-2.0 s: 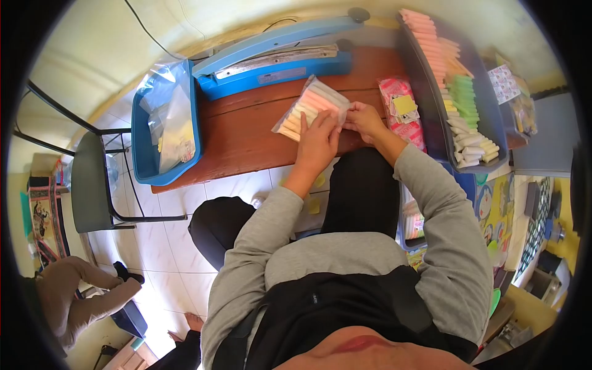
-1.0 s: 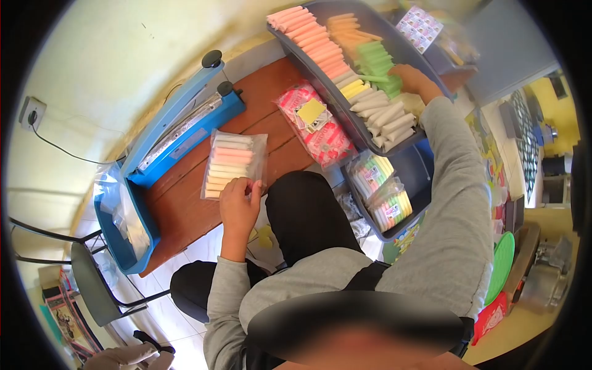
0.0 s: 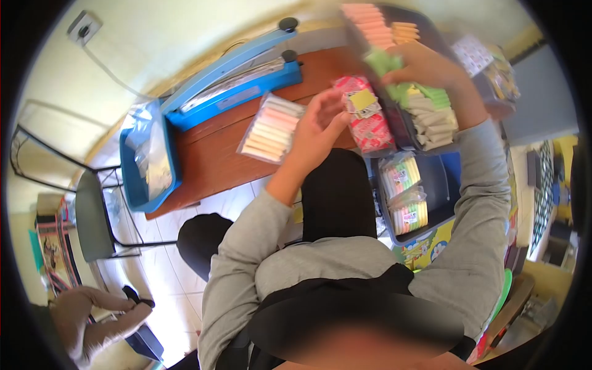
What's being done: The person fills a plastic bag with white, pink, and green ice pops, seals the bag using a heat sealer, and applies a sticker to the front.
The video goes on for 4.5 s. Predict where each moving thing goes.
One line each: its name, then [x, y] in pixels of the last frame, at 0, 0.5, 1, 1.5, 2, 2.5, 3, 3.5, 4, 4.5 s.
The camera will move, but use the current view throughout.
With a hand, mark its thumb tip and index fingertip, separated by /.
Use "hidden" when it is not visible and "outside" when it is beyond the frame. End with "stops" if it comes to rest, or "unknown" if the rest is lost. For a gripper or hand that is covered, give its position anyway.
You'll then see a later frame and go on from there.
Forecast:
clear plastic bag of ice pops: [272, 129] [272, 129] [272, 129] [267, 131] [265, 129] [264, 131] [266, 129] [260, 129] [260, 131] [256, 135]
bunch of green ice pops: [388, 74] [275, 145] [257, 136] [331, 138] [267, 130] [262, 137] [265, 131] [260, 132] stops
left hand: [345, 112]/[342, 94] [253, 130]/[267, 114] [245, 124]/[247, 111] [300, 153]/[289, 148] [288, 150]/[286, 145] [249, 124]/[260, 128] [288, 156]/[280, 156] [283, 159]/[276, 161] [279, 162]/[274, 162] [277, 166]/[274, 167]
right hand: [388, 81]/[385, 70] [259, 129]/[257, 114] [273, 137]/[271, 129] [352, 131]/[350, 127] [289, 135]/[294, 131] [300, 126]/[294, 117] [336, 140]/[337, 135] [307, 131]/[308, 135] [315, 138]/[315, 140] [302, 157]/[307, 156]

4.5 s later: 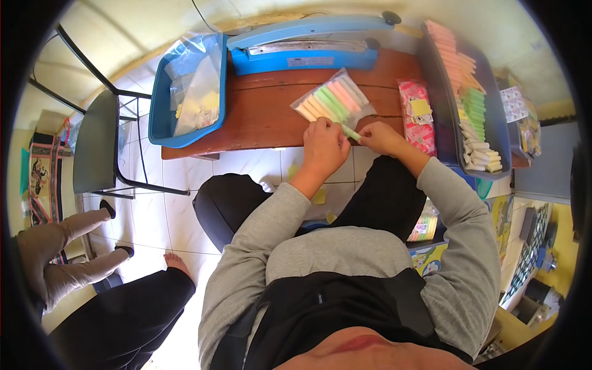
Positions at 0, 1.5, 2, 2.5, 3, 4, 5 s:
clear plastic bag of ice pops: [333, 102] [335, 101] [342, 96] [357, 102] stops
bunch of green ice pops: [331, 105] [329, 100] [335, 93] [339, 99] [339, 99] [339, 99] [347, 94]
bunch of yellow ice pops: [462, 114] [462, 114] [462, 114] [462, 114] [462, 114] [460, 114] [489, 96]
left hand: [341, 139]/[338, 139] [339, 138]/[343, 115] [335, 126]/[349, 110] [342, 139]/[352, 115] [352, 135]/[355, 111] [353, 125]/[360, 114] [378, 138]/[382, 133]
right hand: [360, 139]/[362, 140] [366, 112]/[365, 94] [367, 111]/[375, 99] [401, 128]/[404, 116] [481, 92]/[481, 88] [460, 122]/[457, 113] [487, 106]/[487, 109]

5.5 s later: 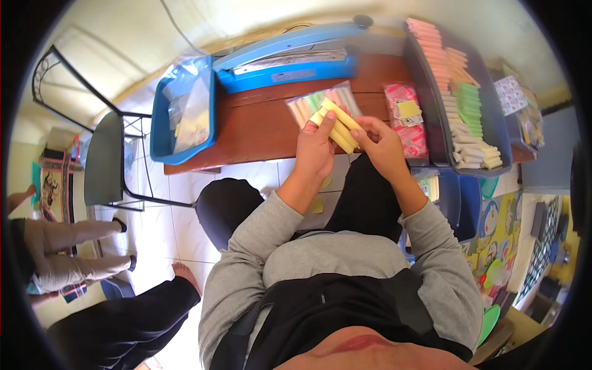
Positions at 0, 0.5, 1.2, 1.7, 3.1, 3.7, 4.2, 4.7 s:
clear plastic bag of ice pops: [324, 105] [324, 105] [325, 115] [325, 113] [325, 116] [324, 114] [323, 115] [351, 125]
bunch of green ice pops: [316, 99] [316, 99] [319, 111] [320, 110] [319, 111] [320, 111] [319, 111] [346, 124]
bunch of yellow ice pops: [338, 125] [311, 140] [346, 152] [315, 136] [297, 118] [298, 118] [296, 118] [350, 138]
left hand: [330, 111]/[337, 104] [309, 126]/[310, 114] [318, 144]/[314, 138] [317, 150]/[315, 142] [312, 155]/[304, 156] [309, 154]/[304, 156] [290, 146]/[282, 146] [352, 94]/[350, 88]
right hand: [353, 131]/[352, 127] [334, 149]/[335, 137] [363, 148]/[366, 145] [334, 139]/[335, 134] [357, 160]/[357, 154] [310, 138]/[309, 143] [302, 146]/[304, 152] [382, 143]/[383, 137]

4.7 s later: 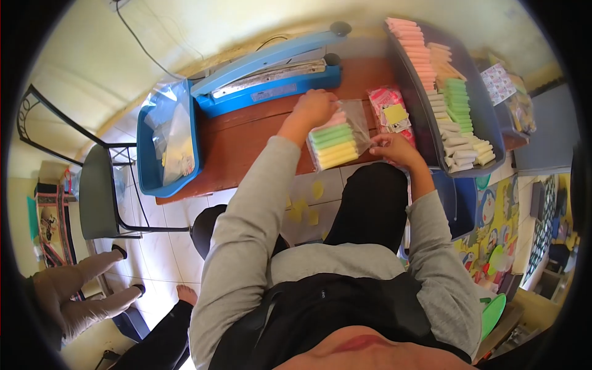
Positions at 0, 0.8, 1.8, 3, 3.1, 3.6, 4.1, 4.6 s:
clear plastic bag of ice pops: [338, 137] [301, 116] [278, 134] [276, 112] [275, 105] [266, 81] [266, 83] [268, 87]
bunch of green ice pops: [332, 137] [305, 118] [283, 136] [283, 115] [281, 108] [268, 78] [266, 79] [269, 83]
bunch of yellow ice pops: [337, 154] [326, 118] [306, 128] [307, 109] [305, 102] [291, 73] [288, 75] [291, 79]
blue heat sealer lever: [266, 55] [266, 55] [266, 55] [262, 62] [258, 58] [257, 58] [264, 70] [264, 69]
left hand: [336, 106]/[333, 99] [263, 104]/[261, 103] [240, 129]/[239, 127] [265, 120]/[285, 109] [264, 114]/[284, 101] [277, 91]/[272, 68] [276, 94]/[273, 74] [250, 91]/[267, 75]
right hand: [371, 154]/[371, 147] [359, 107]/[363, 105] [328, 105]/[332, 103] [312, 15]/[324, 17] [313, 4]/[321, 2] [320, 9]/[315, 0] [328, 38]/[320, 28] [330, 38]/[323, 31]

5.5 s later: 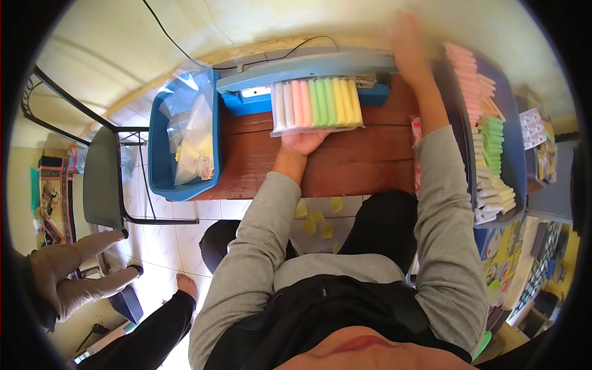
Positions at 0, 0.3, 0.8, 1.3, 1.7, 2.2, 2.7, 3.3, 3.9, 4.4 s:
clear plastic bag of ice pops: [316, 102] [333, 128] [341, 151] [324, 171] stops
bunch of green ice pops: [322, 102] [344, 137] [351, 165] [333, 190] stops
bunch of yellow ice pops: [346, 101] [365, 139] [370, 165] [354, 183] stops
printed label sticker: hidden [435, 154] [432, 148] [396, 158] [341, 204] [343, 213] [360, 227] [352, 234] [349, 233] [335, 228]
left hand: [287, 99]/[308, 84] [306, 126]/[334, 117] [294, 148]/[313, 141] [331, 162]/[330, 145] [329, 194]/[325, 183] [326, 201]/[322, 194] [339, 216]/[338, 209] [327, 222]/[326, 214] [325, 223]/[325, 216] [324, 218]/[327, 213]
right hand: [396, 30]/[400, 15] [441, 111]/[440, 101] [427, 153]/[433, 151] [410, 156]/[407, 149] [346, 203]/[345, 180] [341, 208]/[342, 198] [353, 218]/[355, 214] [344, 227]/[349, 222] [345, 227]/[347, 225] [341, 229]/[338, 230]

